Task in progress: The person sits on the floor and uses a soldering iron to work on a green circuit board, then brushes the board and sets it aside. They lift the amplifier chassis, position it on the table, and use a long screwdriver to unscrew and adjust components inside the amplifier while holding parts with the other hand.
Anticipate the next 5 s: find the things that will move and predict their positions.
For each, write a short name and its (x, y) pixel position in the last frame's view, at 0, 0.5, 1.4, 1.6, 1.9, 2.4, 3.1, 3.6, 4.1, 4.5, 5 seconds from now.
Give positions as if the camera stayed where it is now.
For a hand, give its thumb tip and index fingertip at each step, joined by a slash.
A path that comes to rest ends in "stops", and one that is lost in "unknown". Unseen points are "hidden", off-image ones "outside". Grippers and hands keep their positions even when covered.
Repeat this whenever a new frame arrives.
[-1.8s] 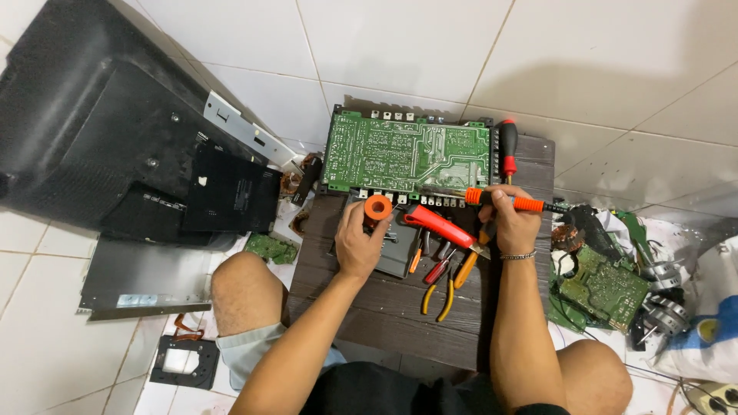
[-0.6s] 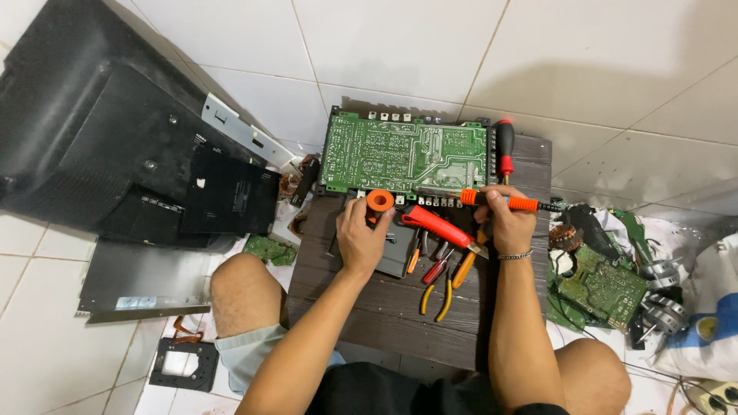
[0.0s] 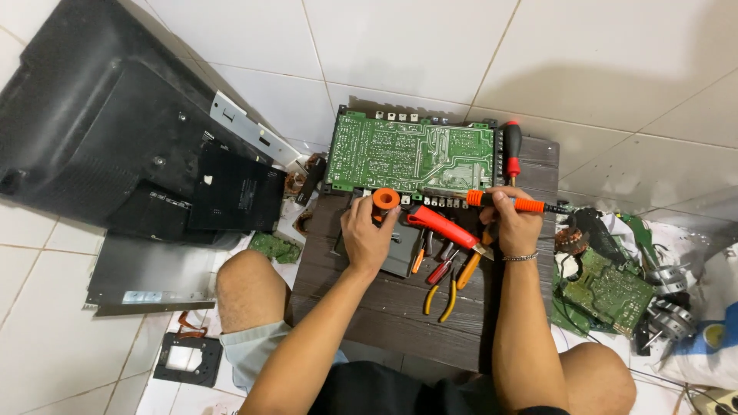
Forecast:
orange soldering iron: (488, 199) (488, 200) (488, 200) (488, 199) (487, 198) (484, 201) (593, 265) (541, 293) (541, 286) (556, 303) (556, 303)
orange solder wire spool: (385, 203) (385, 201) (375, 209) (375, 209) (376, 209) (374, 209) (314, 220) (318, 221) stops
left hand: (398, 209)/(381, 200) (399, 207)/(382, 198) (391, 214)/(373, 204) (391, 214)/(373, 205) (390, 214)/(374, 204) (391, 214)/(372, 204) (320, 222)/(302, 206) (326, 226)/(305, 208) (328, 223)/(307, 207) (331, 225)/(308, 208) (333, 232)/(310, 207)
right hand: (498, 193)/(491, 191) (499, 193)/(492, 190) (499, 193)/(493, 191) (497, 192)/(491, 191) (497, 192)/(491, 191) (495, 194)/(489, 192) (607, 264)/(597, 269) (561, 300)/(549, 297) (560, 295)/(544, 293) (591, 243)/(589, 246) (469, 278)/(504, 245)

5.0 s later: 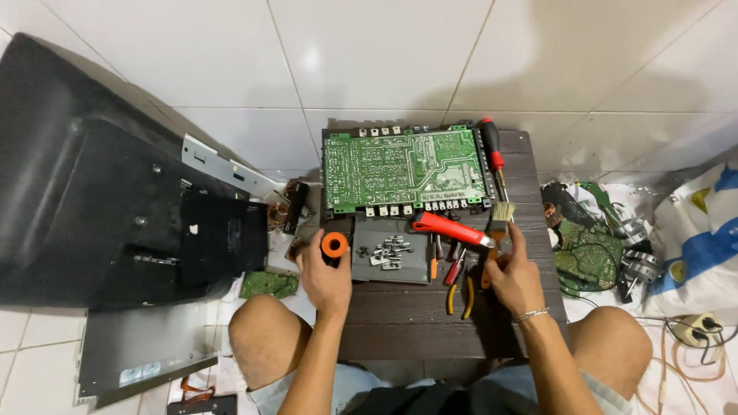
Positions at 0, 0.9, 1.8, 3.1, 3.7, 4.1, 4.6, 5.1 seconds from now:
orange-handled paintbrush: (496, 240) (471, 195) (439, 176) (399, 140) (469, 143) (346, 176) (395, 213) (525, 167)
left hand: (348, 251)/(321, 232) (351, 249)/(332, 237) stops
right hand: (489, 264)/(512, 227) (466, 204)/(472, 192) (431, 186)/(439, 173) (387, 149)/(399, 133) (476, 142)/(474, 138) (349, 183)/(342, 169) (386, 226)/(391, 216) (529, 160)/(532, 162)

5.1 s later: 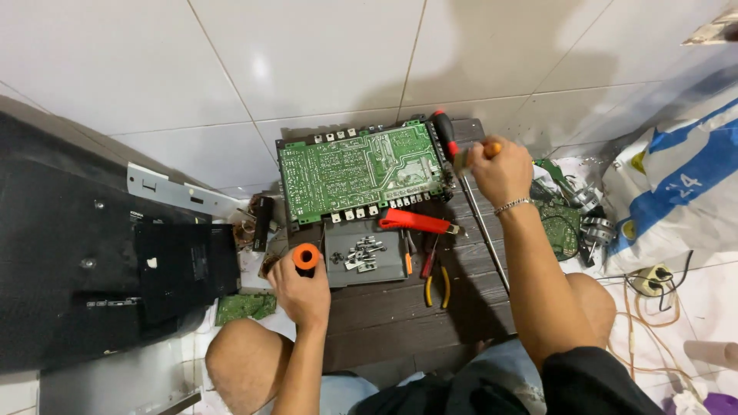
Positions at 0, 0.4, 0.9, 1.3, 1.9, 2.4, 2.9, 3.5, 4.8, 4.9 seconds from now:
orange-handled paintbrush: (475, 156) (446, 176) (308, 150) (327, 212) (292, 189) (431, 130) (475, 146) (347, 157) (299, 173) (306, 193)
right hand: (476, 149)/(480, 150) (441, 176)/(452, 183) (304, 154)/(302, 148) (328, 197)/(326, 211) (284, 191)/(288, 191) (430, 122)/(434, 124) (481, 128)/(476, 146) (340, 155)/(339, 147) (296, 176)/(288, 169) (306, 190)/(300, 189)

